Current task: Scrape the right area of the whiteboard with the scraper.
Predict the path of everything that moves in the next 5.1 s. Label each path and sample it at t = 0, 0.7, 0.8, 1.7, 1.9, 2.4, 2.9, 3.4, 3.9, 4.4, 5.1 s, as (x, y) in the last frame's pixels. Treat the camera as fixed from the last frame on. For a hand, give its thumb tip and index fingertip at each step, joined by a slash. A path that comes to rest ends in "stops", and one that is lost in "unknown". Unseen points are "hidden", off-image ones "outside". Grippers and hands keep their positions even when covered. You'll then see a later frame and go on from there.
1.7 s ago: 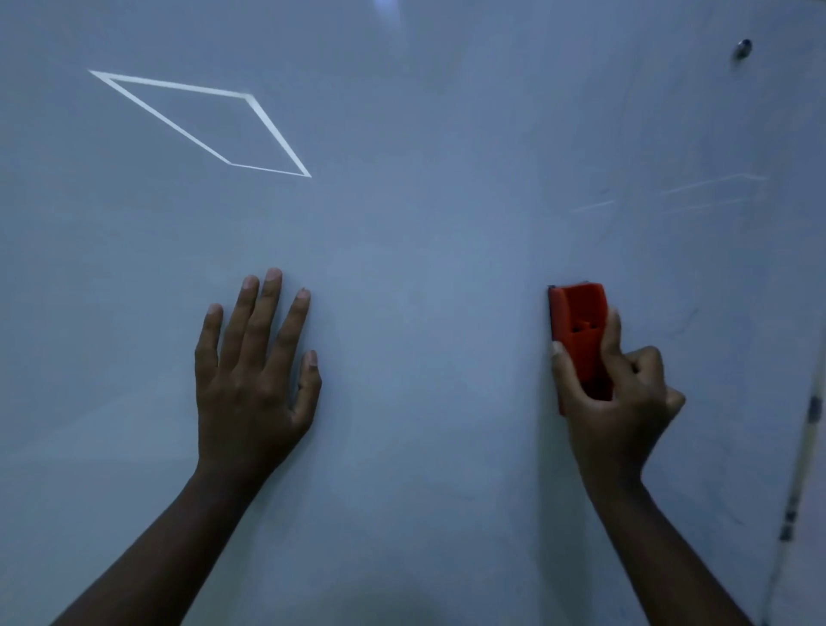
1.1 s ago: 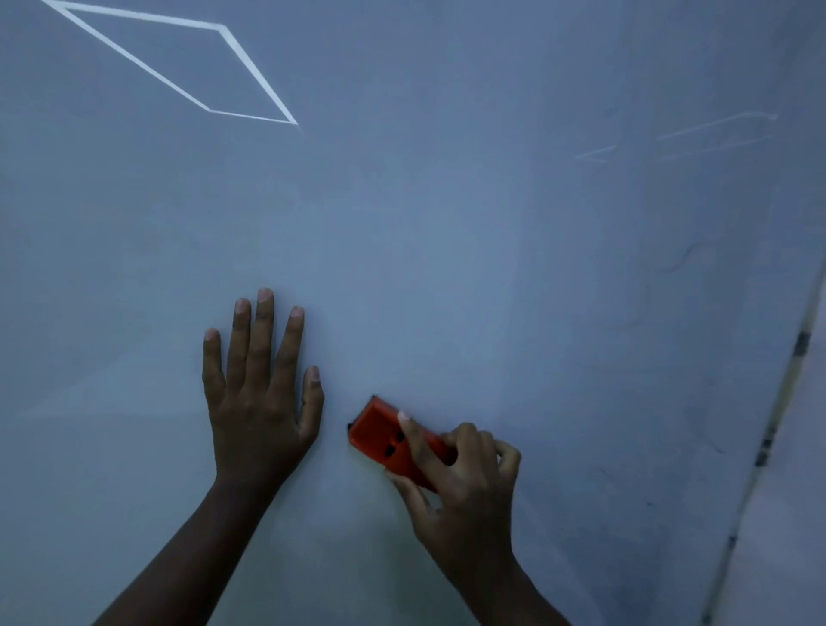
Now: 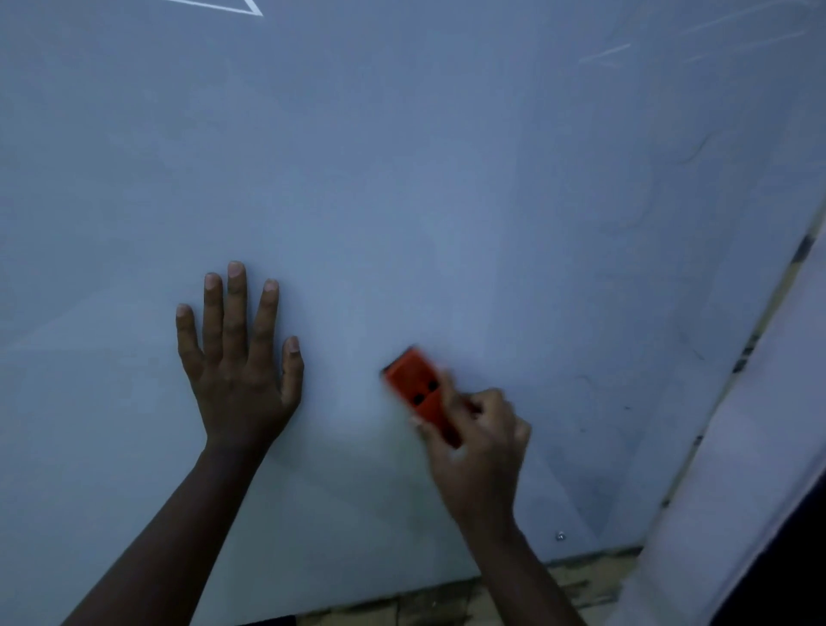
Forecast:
red scraper (whiteboard eraser): (431, 398) (352, 468) (355, 479) (399, 510) (508, 441) (462, 508) (414, 562) (482, 501) (429, 549) (516, 551) (494, 494)
left hand: (280, 332)/(250, 281) (282, 354)/(255, 307) (281, 357)/(252, 309) (302, 439)/(274, 400) (314, 458)/(279, 420) (332, 488)/(287, 451) (337, 497)/(294, 463) (330, 519)/(300, 481) (345, 486)/(346, 450) (400, 479)/(394, 444) (438, 448)/(435, 413)
right hand: (421, 419)/(449, 370) (348, 491)/(370, 432) (349, 505)/(359, 444) (413, 515)/(408, 471) (494, 457)/(534, 442) (471, 491)/(459, 506) (408, 553)/(406, 566) (486, 489)/(481, 505) (423, 561)/(456, 507) (524, 536)/(510, 553) (479, 506)/(516, 471)

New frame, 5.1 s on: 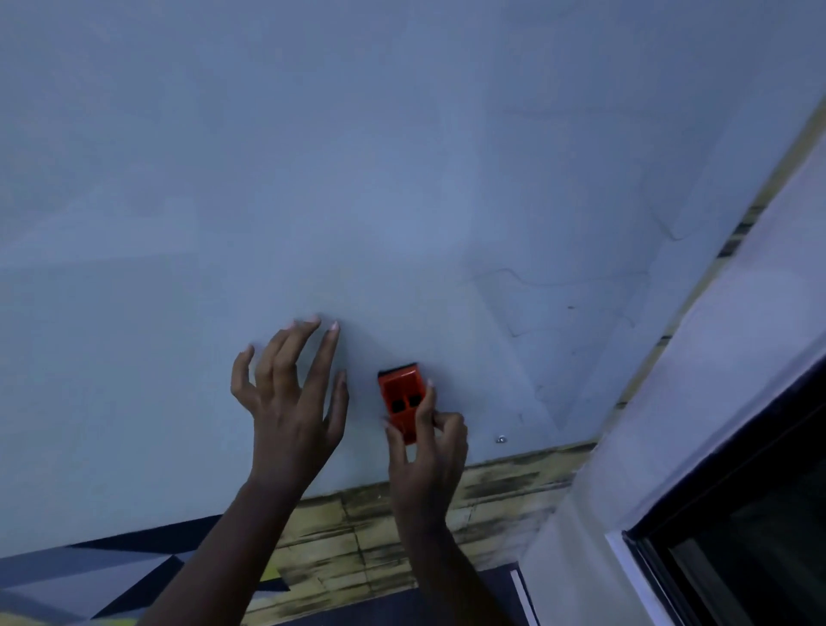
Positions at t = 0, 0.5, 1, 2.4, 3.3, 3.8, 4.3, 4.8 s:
red scraper (whiteboard eraser): (407, 407) (511, 319) (473, 247) (384, 180) outside hidden hidden hidden
left hand: (327, 362)/(314, 322) (337, 336)/(312, 287) (297, 300)/(282, 251) outside outside unknown
right hand: (389, 419)/(435, 381) (499, 319)/(549, 311) (463, 254)/(521, 187) (385, 206)/(396, 127) outside unknown

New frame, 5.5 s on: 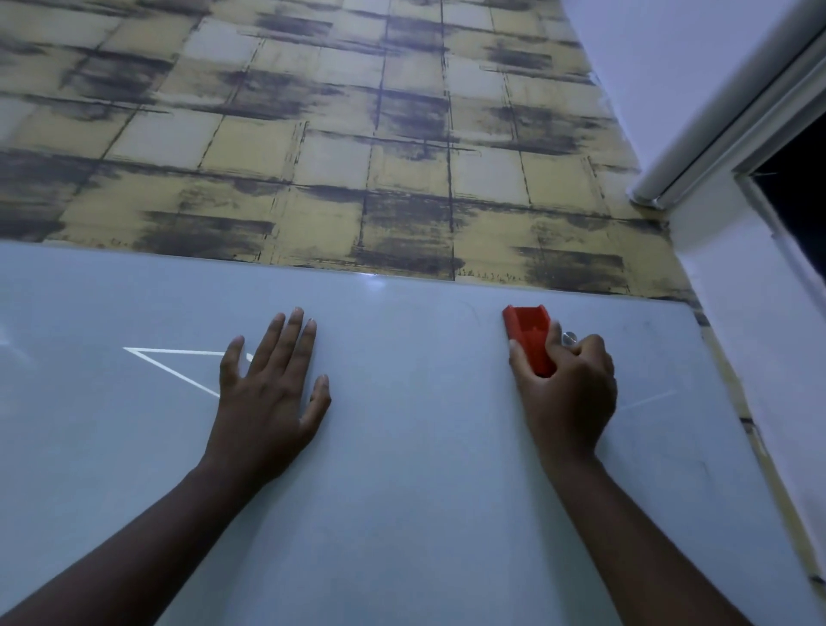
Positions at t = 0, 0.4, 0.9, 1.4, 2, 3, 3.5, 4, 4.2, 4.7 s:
red scraper (whiteboard eraser): (533, 342) (359, 307) (476, 287) (543, 352) (616, 335) (673, 389) (626, 350) (599, 430) (590, 493) (770, 490)
left hand: (315, 378)/(301, 323) (319, 378)/(300, 325) (313, 382)/(297, 329) (354, 403)/(332, 342) (480, 400)/(457, 348) (524, 436)/(502, 381) (517, 449)/(501, 391) (513, 462)/(495, 405) (503, 484)/(490, 421) (504, 534)/(481, 467)
right hand: (523, 348)/(560, 331) (348, 316)/(385, 289) (472, 294)/(507, 278) (535, 360)/(572, 340) (612, 345)/(633, 315) (663, 398)/(689, 379) (631, 358)/(655, 328) (592, 449)/(615, 403) (581, 520)/(598, 454) (750, 499)/(786, 484)

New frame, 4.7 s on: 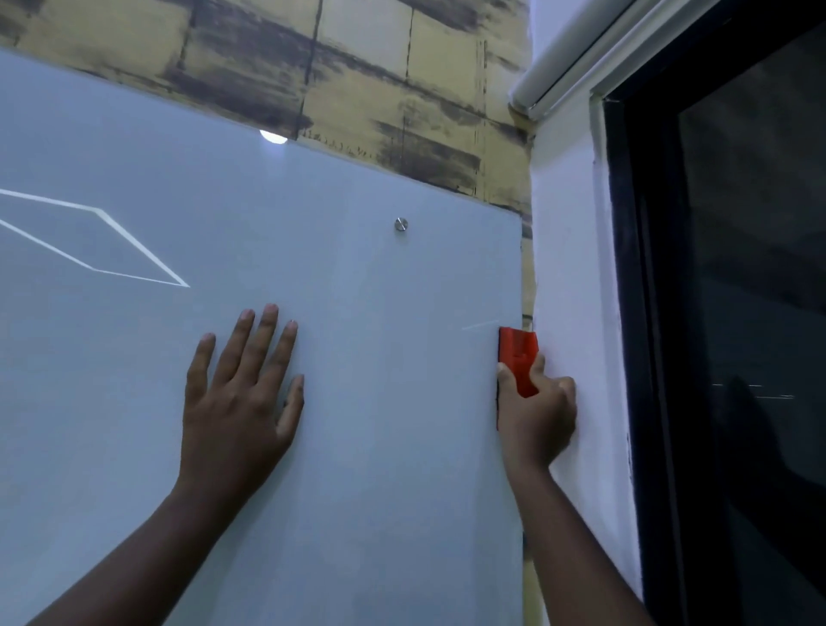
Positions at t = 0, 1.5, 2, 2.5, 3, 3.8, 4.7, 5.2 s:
red scraper (whiteboard eraser): (519, 364) outside outside outside outside outside outside outside
left hand: (286, 378)/(276, 322) (263, 564)/(234, 498) outside/(221, 566) outside/(213, 619) outside outside outside outside
right hand: (503, 369)/(532, 361) outside/(361, 618) outside/(516, 619) outside outside outside outside outside

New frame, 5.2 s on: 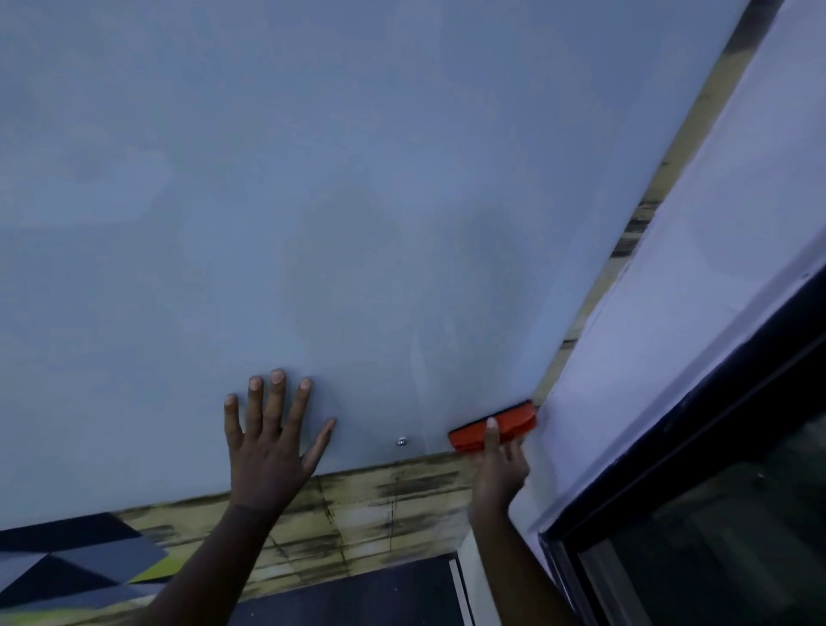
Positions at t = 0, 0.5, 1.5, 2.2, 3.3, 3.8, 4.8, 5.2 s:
red scraper (whiteboard eraser): (493, 427) (471, 434) (478, 265) (393, 308) hidden hidden hidden outside
left hand: (325, 418)/(295, 376) (217, 400)/(197, 360) (62, 402)/(38, 338) (45, 338)/outside unknown
right hand: (491, 420)/(493, 427) (477, 409)/(471, 426) (443, 275)/(514, 246) (389, 354)/(419, 249) unknown

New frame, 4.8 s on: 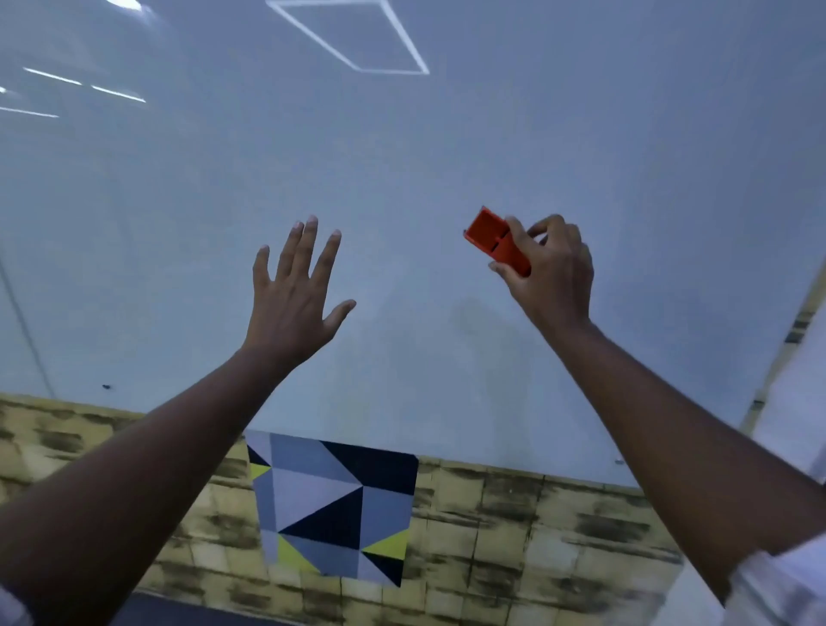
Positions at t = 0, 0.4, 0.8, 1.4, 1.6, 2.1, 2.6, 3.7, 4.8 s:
red scraper (whiteboard eraser): (502, 243) (486, 245) (443, 276) (380, 426) (381, 440) (299, 416) (294, 351) (295, 239) (225, 320)
left hand: (347, 297)/(327, 232) (370, 315)/(363, 260) (359, 337)/(357, 287) (292, 358)/(290, 319) (285, 360)/(279, 324) (268, 359)/(268, 328) (246, 353)/(252, 328) (233, 256)/(240, 233) (192, 272)/(190, 243)
right hand: (499, 268)/(519, 222) (483, 264)/(498, 227) (438, 294)/(449, 262) (385, 436)/(371, 422) (374, 448)/(361, 436) (298, 418)/(292, 410) (295, 360)/(295, 338) (296, 249)/(301, 219) (233, 324)/(218, 304)

